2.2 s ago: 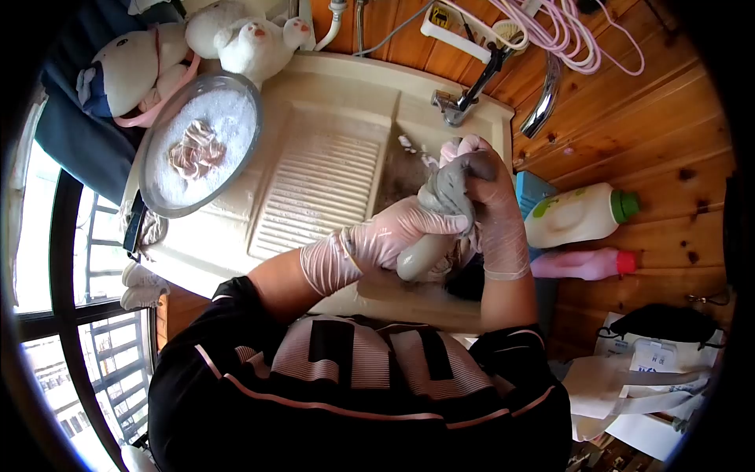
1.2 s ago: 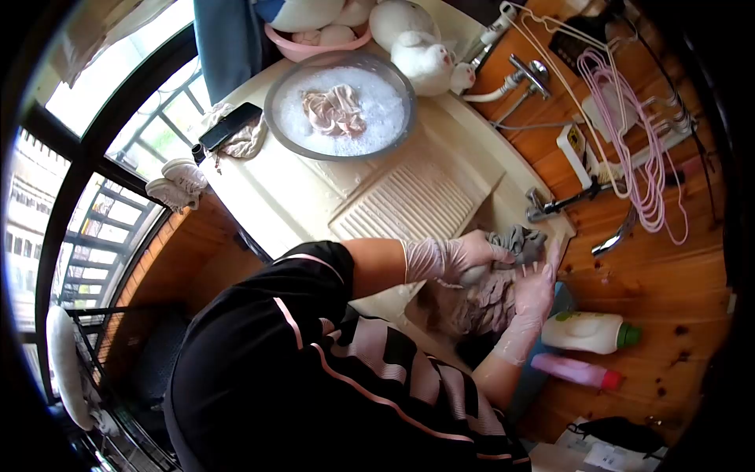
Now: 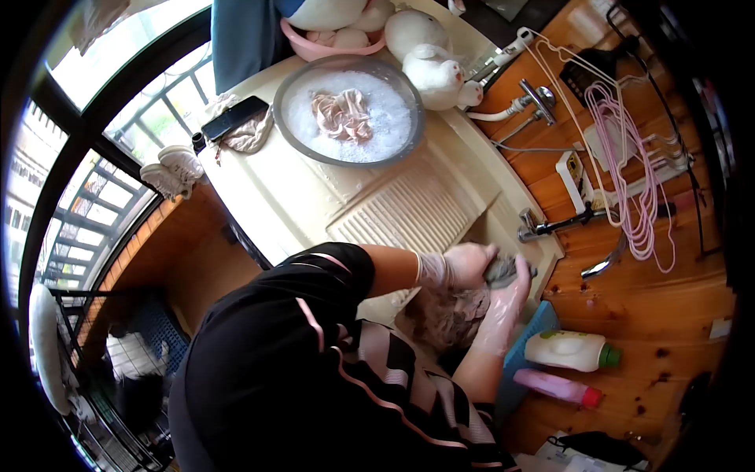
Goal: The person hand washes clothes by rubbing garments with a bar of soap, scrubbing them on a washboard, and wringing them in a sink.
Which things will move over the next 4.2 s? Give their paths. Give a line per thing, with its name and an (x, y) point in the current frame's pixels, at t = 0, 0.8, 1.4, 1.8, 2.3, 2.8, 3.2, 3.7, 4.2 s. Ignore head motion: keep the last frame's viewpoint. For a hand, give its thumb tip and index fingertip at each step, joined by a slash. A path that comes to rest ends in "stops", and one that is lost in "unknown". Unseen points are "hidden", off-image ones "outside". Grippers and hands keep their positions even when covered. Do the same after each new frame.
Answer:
grey padded bra: (504, 271) (406, 104) (368, 87) (392, 120) stops
dusty pink padded bra: hidden hidden hidden hidden (453, 301) (518, 286) (519, 294) (479, 277) (464, 247)
crumpled mauve garment: (460, 313) (493, 317) (521, 315) stops
left hand: (484, 279)/(492, 255) (400, 130)/(392, 104) (335, 134)/(340, 131) (406, 129)/(404, 116) (431, 274)/(452, 249) (481, 304)/(496, 276) (496, 304)/(495, 290) (510, 258)/(510, 268) (490, 239)/(493, 236)
right hand: (521, 256)/(518, 257) (484, 295)/(502, 287) (441, 290)/(450, 285) (483, 291)/(485, 286) (451, 317)/(460, 312) (533, 288)/(539, 278) (545, 290)/(546, 291) (495, 309)/(497, 304) (498, 316)/(495, 316)

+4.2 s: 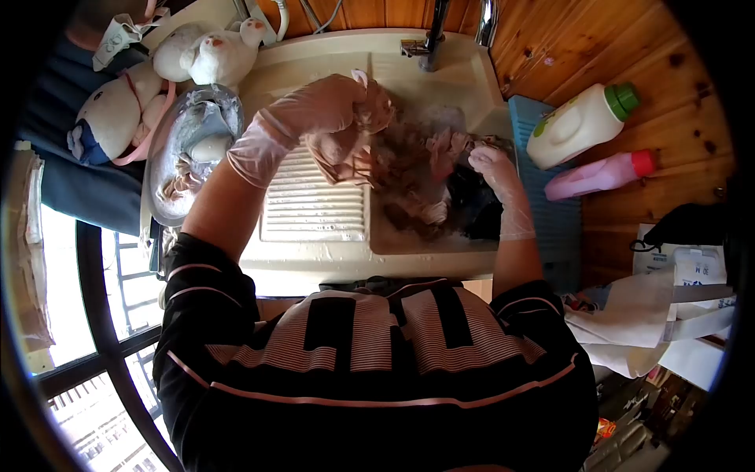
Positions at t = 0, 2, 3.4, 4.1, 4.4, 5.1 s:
dusty pink padded bra: (350, 142) (303, 162) stops
crumpled mauve garment: (451, 147) (451, 147) (451, 147) (451, 147) (451, 147) (457, 163)
left hand: (352, 115)/(357, 108) (322, 226)/(307, 193) (320, 209)/(308, 180) stops
right hand: (469, 157)/(470, 157) (407, 164)/(406, 152) (417, 196)/(420, 188) (415, 188)/(423, 190) (399, 154)/(404, 149) (468, 145)/(467, 152)

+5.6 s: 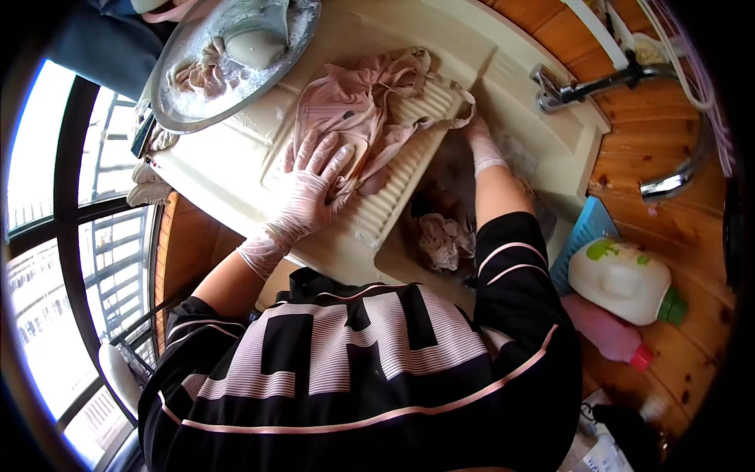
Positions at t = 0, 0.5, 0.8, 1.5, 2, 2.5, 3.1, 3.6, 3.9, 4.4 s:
dusty pink padded bra: (353, 114) (353, 114) (353, 114) (353, 114) (353, 114) (353, 119) (362, 139) (386, 150) (360, 155) (365, 154)
small pale soap bar: hidden hidden hidden (431, 215) (482, 241) (326, 155) (326, 155) (357, 127) hidden hidden
crumpled mauve garment: (510, 220) (503, 198) (503, 198) (503, 198) (503, 198) hidden hidden hidden hidden hidden
crumpled pale beige garment: (444, 240) (444, 240) (444, 240) (446, 258) (457, 260) (453, 255) stops
left hand: (346, 189)/(348, 148) (347, 189)/(349, 147) (348, 189)/(349, 147) (345, 189)/(345, 148) (344, 188)/(345, 153) (322, 215)/(329, 182) (315, 224)/(321, 199) (326, 219)/(333, 189) (327, 218)/(335, 189) (331, 215)/(340, 187)
right hand: (454, 119)/(461, 116) (435, 183)/(432, 178) (409, 208)/(406, 204) (427, 234)/(416, 242) (495, 238)/(485, 225) (450, 160)/(444, 142) (335, 81)/(363, 60) (367, 73)/(381, 76) (334, 127)/(348, 133) (344, 127)/(356, 139)

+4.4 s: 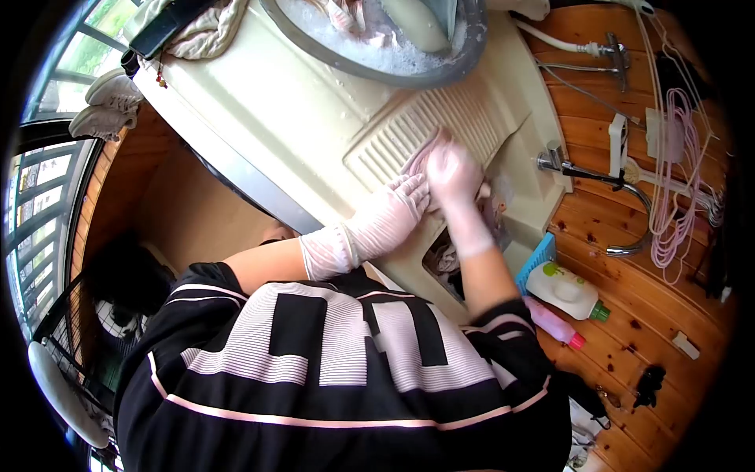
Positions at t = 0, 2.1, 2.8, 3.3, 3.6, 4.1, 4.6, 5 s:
dusty pink padded bra: (428, 162) (482, 170) (487, 155) (459, 170) (449, 159) (438, 167) (447, 166) (445, 158)
left hand: (411, 215)/(424, 191) (539, 204)/(535, 193) (489, 178)/(496, 171) (429, 231)/(447, 210) (429, 233)/(444, 210) (426, 227)/(439, 201) (426, 226)/(437, 199) (429, 221)/(439, 193)
right hand: (443, 139)/(445, 153) (502, 153)/(504, 146) (546, 194)/(541, 183) (491, 188)/(495, 162) (498, 123)/(493, 118) (457, 125)/(462, 140) (473, 100)/(474, 115) (457, 109)/(462, 118)

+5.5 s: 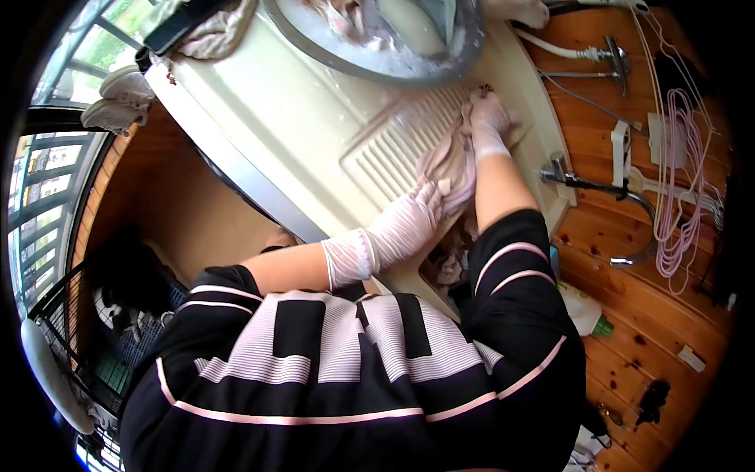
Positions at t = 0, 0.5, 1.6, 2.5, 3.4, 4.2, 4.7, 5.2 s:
dusty pink padded bra: (451, 165) (454, 157) (469, 186) (460, 203) (522, 202) (459, 164) (479, 133) (444, 175)
small pale soap bar: (444, 186) (447, 182) (462, 182) hidden hidden hidden hidden hidden
left hand: (428, 222)/(435, 198) (430, 222)/(438, 198) (428, 221)/(440, 210) (414, 196)/(430, 178) (546, 178)/(544, 173) (456, 185)/(482, 148) (459, 137)/(473, 121) (444, 147)/(448, 126)
right hand: (471, 87)/(475, 105) (471, 103)/(476, 114) (458, 179)/(455, 174) (503, 226)/(501, 222) (521, 212)/(531, 186) (453, 168)/(459, 150) (485, 168)/(504, 157) (489, 164)/(486, 167)

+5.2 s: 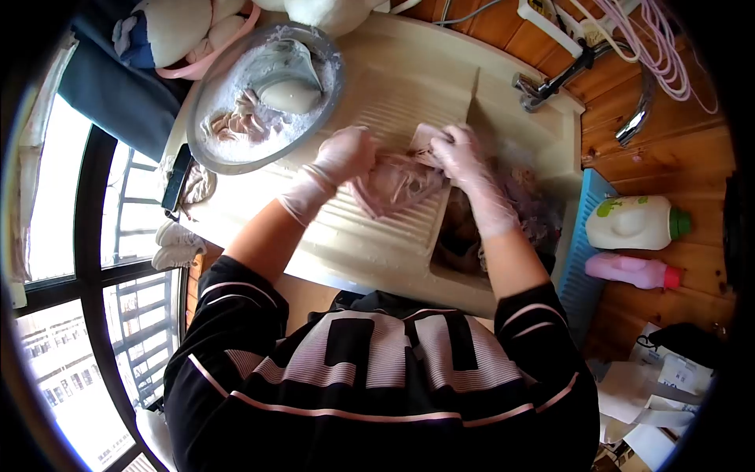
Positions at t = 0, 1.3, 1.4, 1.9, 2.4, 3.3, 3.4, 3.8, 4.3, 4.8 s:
dusty pink padded bra: (399, 178) (391, 120) (394, 188) (394, 213) (395, 165) (413, 116) (410, 123) (391, 106) (393, 103) (398, 135)
left hand: (377, 158)/(376, 139) (410, 156)/(395, 110) (400, 196)/(395, 152) (402, 208)/(404, 160) (412, 162)/(405, 116) (388, 126)/(388, 115) (391, 161)/(388, 148) (394, 125)/(391, 119) (391, 133)/(386, 130) (392, 169)/(388, 165)
right hand: (431, 142)/(436, 145) (409, 134)/(401, 119) (404, 173)/(397, 152) (402, 198)/(396, 179) (407, 148)/(400, 125) (438, 114)/(432, 97) (439, 157)/(421, 144) (409, 119)/(407, 113) (406, 122)/(407, 122) (411, 166)/(412, 164)

